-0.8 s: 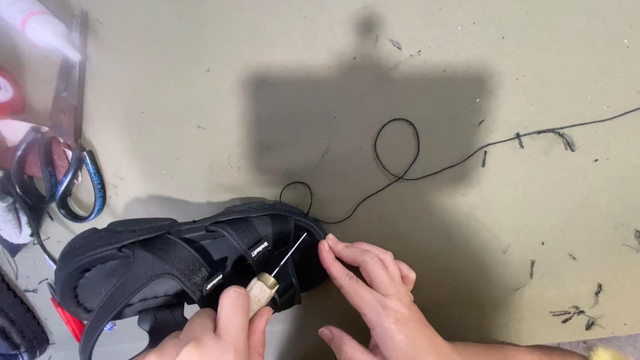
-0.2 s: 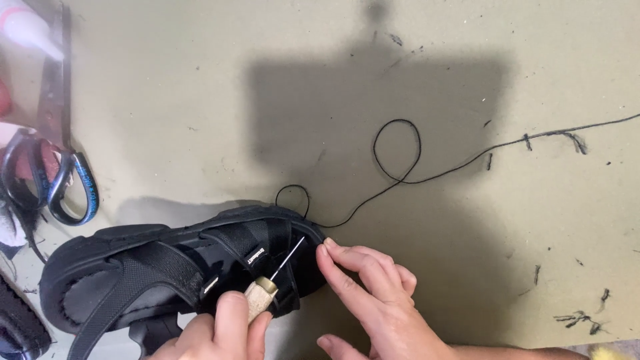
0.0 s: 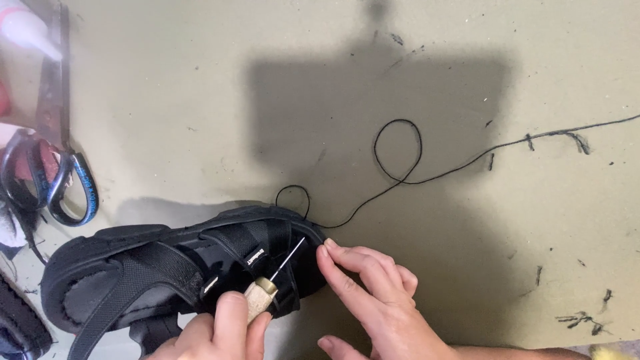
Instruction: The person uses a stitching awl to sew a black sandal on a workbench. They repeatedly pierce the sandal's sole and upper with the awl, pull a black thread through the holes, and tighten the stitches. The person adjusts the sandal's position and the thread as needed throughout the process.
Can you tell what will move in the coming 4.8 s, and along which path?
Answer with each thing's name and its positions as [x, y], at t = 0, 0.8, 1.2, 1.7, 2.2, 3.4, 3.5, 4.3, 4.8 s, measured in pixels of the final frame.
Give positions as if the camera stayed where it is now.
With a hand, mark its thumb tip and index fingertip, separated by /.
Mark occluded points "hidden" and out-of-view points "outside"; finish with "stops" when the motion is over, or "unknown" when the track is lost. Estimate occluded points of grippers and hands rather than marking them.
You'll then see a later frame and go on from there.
black sandal: [182, 270] [184, 268] [185, 267] [197, 260] [183, 314] [175, 302] [176, 301] [181, 302] [181, 306]
wooden-handled stitching awl: [264, 288] [266, 287] [266, 285] [255, 291] [238, 336] [253, 310] [250, 311] [249, 325] [248, 339]
left hand: [266, 308]/[231, 323] [267, 305]/[233, 321] [268, 303]/[235, 316] [255, 308]/[228, 300] outside/[219, 328] [240, 351]/[243, 315] [226, 341]/[250, 331] [227, 359]/[249, 308] [244, 353]/[214, 354]
right hand: [321, 342]/[322, 254] [317, 341]/[321, 255] [316, 339]/[320, 254] [314, 342]/[316, 258] [311, 355]/[292, 328] [244, 306]/[256, 297] [246, 305]/[255, 296] [252, 304]/[259, 294] [249, 332]/[243, 259]

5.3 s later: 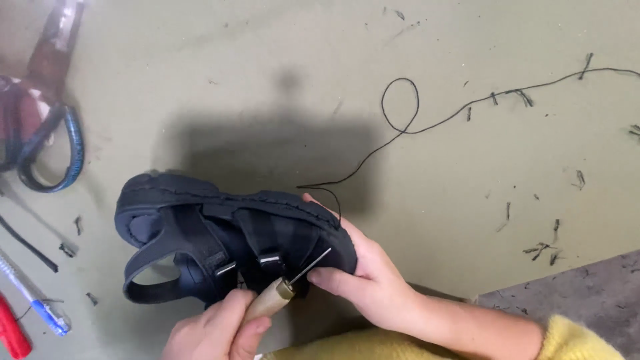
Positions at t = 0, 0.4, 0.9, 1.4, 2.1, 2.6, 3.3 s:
black sandal: [232, 238] [247, 228] [246, 229] [245, 227] [247, 229] [257, 236] [227, 307]
wooden-handled stitching awl: [281, 290] [289, 280] [284, 281] [294, 269] [297, 259] [300, 274] [312, 308]
left hand: [264, 319]/[256, 307] [281, 304]/[255, 296] [274, 305]/[249, 298] [295, 286]/[254, 299] [288, 283]/[260, 292] [304, 289]/[267, 280] [317, 320]/[289, 325]
right hand: [310, 274]/[309, 201] [319, 264]/[314, 197] [321, 262]/[307, 203] [321, 258]/[307, 217] [325, 256]/[309, 216] [327, 270]/[311, 221] [336, 291]/[288, 264]

